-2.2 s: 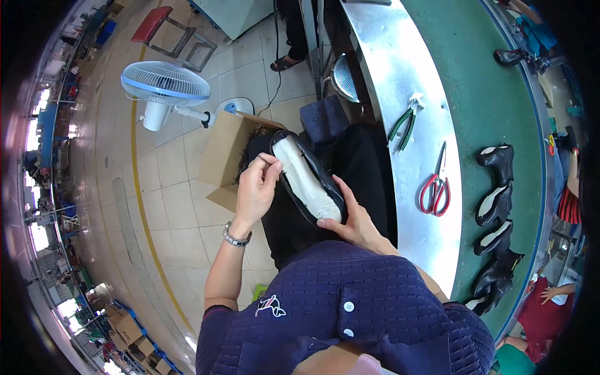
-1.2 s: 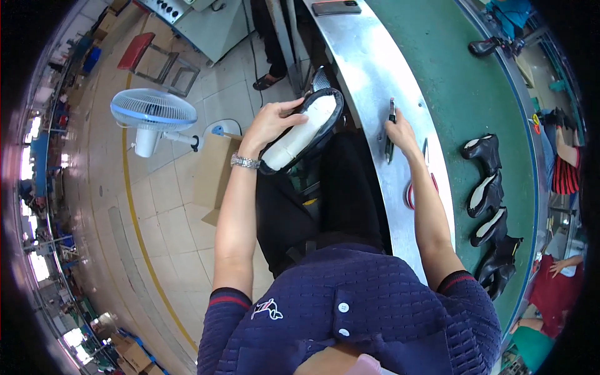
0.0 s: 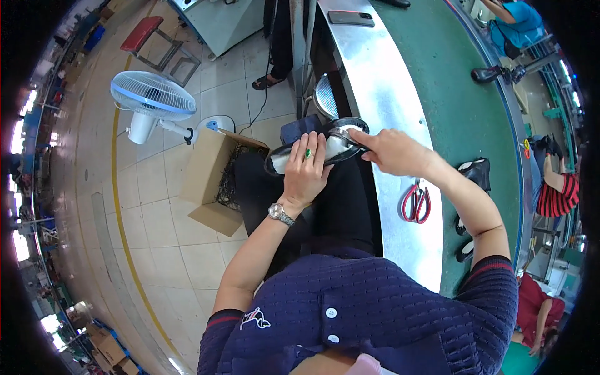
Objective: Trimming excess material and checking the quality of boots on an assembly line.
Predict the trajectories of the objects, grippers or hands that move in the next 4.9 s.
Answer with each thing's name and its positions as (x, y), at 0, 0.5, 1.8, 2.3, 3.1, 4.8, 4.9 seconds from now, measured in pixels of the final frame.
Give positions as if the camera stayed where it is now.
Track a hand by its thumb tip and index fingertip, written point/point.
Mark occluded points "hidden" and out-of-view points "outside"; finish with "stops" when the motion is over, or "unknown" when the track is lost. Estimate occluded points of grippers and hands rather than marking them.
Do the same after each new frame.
black ankle boot with white insole: (319, 146) (321, 145) (322, 141) (321, 143) (314, 139) (299, 195) (301, 193)
green-handled pliers: (354, 142) (354, 131) (329, 138) (312, 135) (296, 145) (283, 213) (273, 210)
left hand: (327, 166)/(321, 135) (331, 162)/(325, 135) (320, 161)/(310, 130) (317, 162)/(308, 138) (304, 171)/(288, 142) (272, 194)/(286, 179) (277, 186)/(280, 167)
right hand: (365, 154)/(351, 127) (353, 139)/(349, 111) (346, 148)/(332, 117) (333, 149)/(318, 113) (318, 156)/(305, 121) (323, 219)/(295, 198) (318, 217)/(288, 196)

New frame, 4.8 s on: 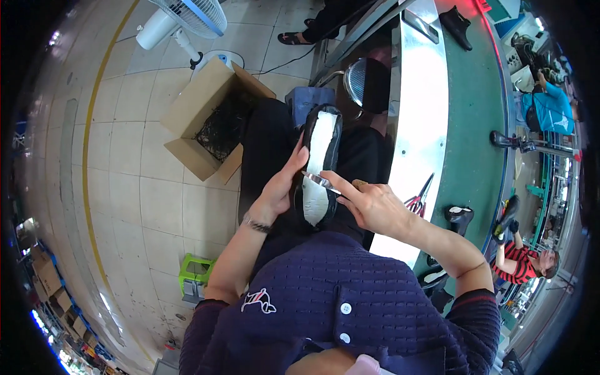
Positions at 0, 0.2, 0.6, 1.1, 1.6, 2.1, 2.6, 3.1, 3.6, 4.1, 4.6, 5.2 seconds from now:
black ankle boot with white insole: (319, 166) (322, 165) (312, 173) (311, 170) (307, 171) (284, 147) (329, 179) (395, 219) (433, 243) (330, 173) (310, 170) (312, 171)
green-handled pliers: (328, 185) (333, 180) (314, 136) (312, 149) (308, 159) (336, 174) (398, 178) (381, 183) (377, 183) (374, 183) (309, 202) (294, 234)
left hand: (302, 156)/(312, 145) (314, 149)/(312, 129) (314, 153)/(309, 131) (315, 168)/(306, 134) (294, 171)/(298, 154) (258, 180)/(266, 166) (369, 126)/(386, 137) (442, 129)/(462, 156) (454, 166)/(473, 209) (272, 205)/(277, 160) (307, 220)/(285, 168) (309, 222)/(291, 167)
right hand: (345, 202)/(328, 170) (349, 199)/(330, 167) (341, 150)/(318, 116) (336, 166)/(314, 131) (328, 180)/(309, 145) (310, 193)/(304, 146) (353, 180)/(379, 149) (346, 182)/(368, 155) (342, 188)/(360, 160) (351, 208)/(369, 175) (337, 215)/(317, 190) (325, 237)/(280, 246)

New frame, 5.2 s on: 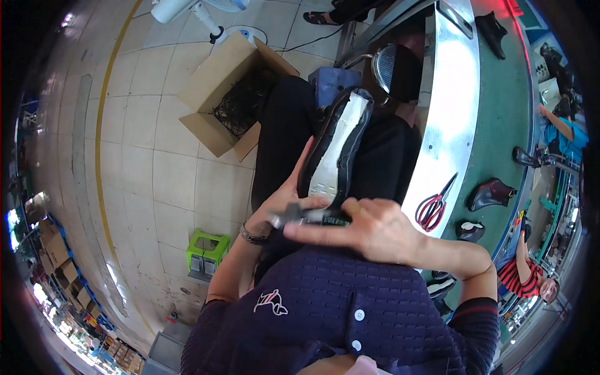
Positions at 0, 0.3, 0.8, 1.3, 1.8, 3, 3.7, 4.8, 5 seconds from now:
black ankle boot with white insole: (336, 150) (334, 149) (306, 142) (307, 137) (388, 173) (445, 178) (481, 222) stops
green-handled pliers: (314, 217) (317, 212) (438, 144) (457, 144) stops
left hand: (329, 205)/(314, 144) (329, 206)/(312, 143) (300, 179)/(304, 168) (318, 204)/(310, 179) (366, 144)/(409, 92) (372, 182)/(370, 151) (373, 184)/(373, 163) (378, 170)/(386, 154) (427, 126)/(435, 114)
right hand: (346, 222)/(296, 229) (351, 215)/(303, 217) (425, 155)/(455, 138) (365, 196)/(363, 160) (426, 224)/(432, 182) (474, 196)/(473, 191) (460, 155)/(461, 155) (472, 177)/(475, 176) (480, 162)/(482, 160)

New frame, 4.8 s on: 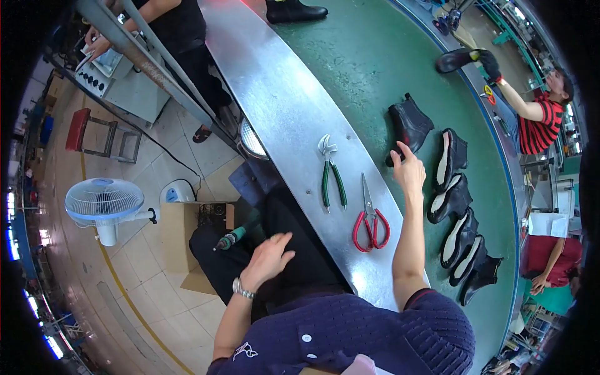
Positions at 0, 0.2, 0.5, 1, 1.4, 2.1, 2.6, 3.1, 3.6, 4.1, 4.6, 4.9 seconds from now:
black ankle boot with white insole: (294, 11) (294, 11) (294, 11) (301, 7) (297, 18) (338, 222) (217, 286) (229, 291) (228, 290) (221, 293) stops
green-handled pliers: (331, 171) (331, 171) (331, 171) (331, 171) (331, 171) (331, 171) (331, 171) (330, 200) (223, 285) (222, 273) (213, 266) (194, 266)
black zip tie: hidden hidden hidden hidden hidden hidden (215, 334) (210, 278) (218, 270) (218, 272) (221, 270) (221, 267)
left hand: (291, 253)/(289, 233) (296, 179)/(294, 159) (289, 125)/(277, 107) (298, 129)/(285, 110) (295, 124)/(281, 105) (345, 265)/(320, 195) (230, 310)/(214, 287) (226, 273)/(223, 254) (211, 262)/(206, 246) (205, 254)/(200, 246) (215, 262)/(205, 248) (217, 261)/(205, 247)
right hand: (392, 151)/(396, 144) (377, 141)/(381, 132) (325, 99)/(326, 94) (270, 10)/(276, 2) (306, 17)/(311, 17) (359, 161)/(351, 172) (330, 186)/(348, 162) (333, 193)/(330, 182) (243, 278)/(230, 249) (244, 268)/(226, 240) (248, 260)/(220, 241) (224, 252)/(190, 236)

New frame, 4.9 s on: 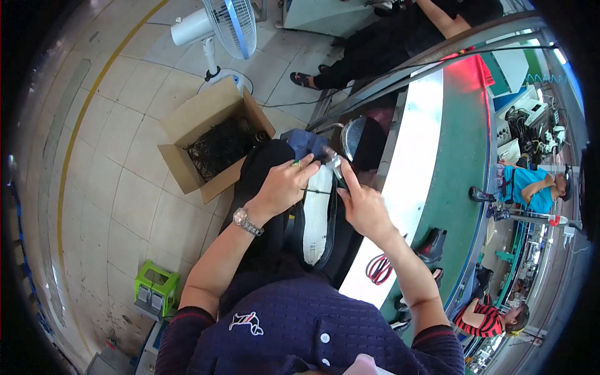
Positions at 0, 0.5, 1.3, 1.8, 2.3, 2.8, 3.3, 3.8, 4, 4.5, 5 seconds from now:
black ankle boot with white insole: (318, 214) (315, 213) (312, 237) (312, 237) (312, 237) (312, 237) (327, 222) (346, 234) (349, 238) (335, 248) (326, 252)
green-handled pliers: (337, 172) (354, 152) (380, 194) hidden hidden hidden (393, 208) (391, 214) stops
black zip tie: (316, 191) (315, 190) (318, 186) (318, 186) (318, 189) (319, 191) (320, 194) (317, 204) (328, 210) hidden hidden
left hand: (302, 180)/(316, 163) (308, 173)/(308, 160) (261, 174)/(267, 174) (265, 172)/(270, 171) (275, 173)/(278, 173) (275, 178)/(281, 180) (310, 194)/(297, 176) (308, 188)/(320, 191) (318, 203)/(318, 194) (301, 280)/(310, 209) (325, 247)/(311, 224)
right hand: (346, 187)/(350, 151) (350, 181)/(364, 141) (389, 183)/(379, 185) (382, 174)/(381, 171) (355, 118)/(354, 114) (348, 116)/(345, 111) (385, 213)/(402, 206) (336, 227)/(342, 205) (335, 237)/(339, 214) (325, 268)/(332, 233) (306, 278)/(322, 234)

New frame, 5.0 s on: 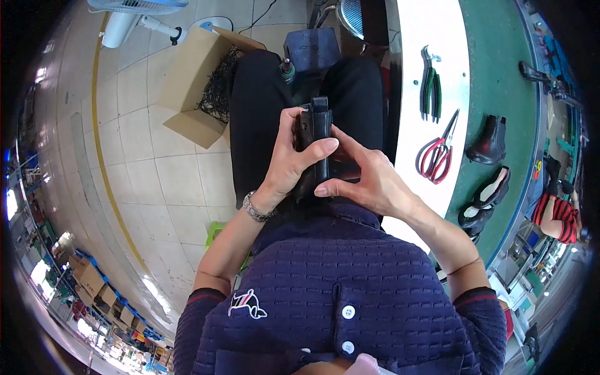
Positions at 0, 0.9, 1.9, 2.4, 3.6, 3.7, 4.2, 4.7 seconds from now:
black ankle boot with white insole: (314, 150) (313, 149) (312, 127) (329, 84) (292, 99) (294, 98) stops
red-handled scissors: (438, 153) (438, 153) (438, 153) (438, 153) (413, 162) (378, 152) (329, 144) (369, 156)
black zip tie: hidden hidden hidden (327, 124) (277, 75) (278, 73) (272, 66) (279, 60)
left hand: (335, 142)/(314, 117) (313, 109)/(319, 114) (297, 100)/(306, 90) (323, 162)/(297, 73) (280, 97)/(269, 84) (276, 96)/(270, 83) (278, 95)/(270, 78) (280, 66)/(277, 58)
right hand: (318, 193)/(335, 125) (325, 177)/(334, 109) (314, 183)/(335, 125) (340, 115)/(358, 71) (414, 184)/(398, 160) (403, 187)/(365, 163) (350, 137)/(327, 178) (374, 163)/(358, 176)

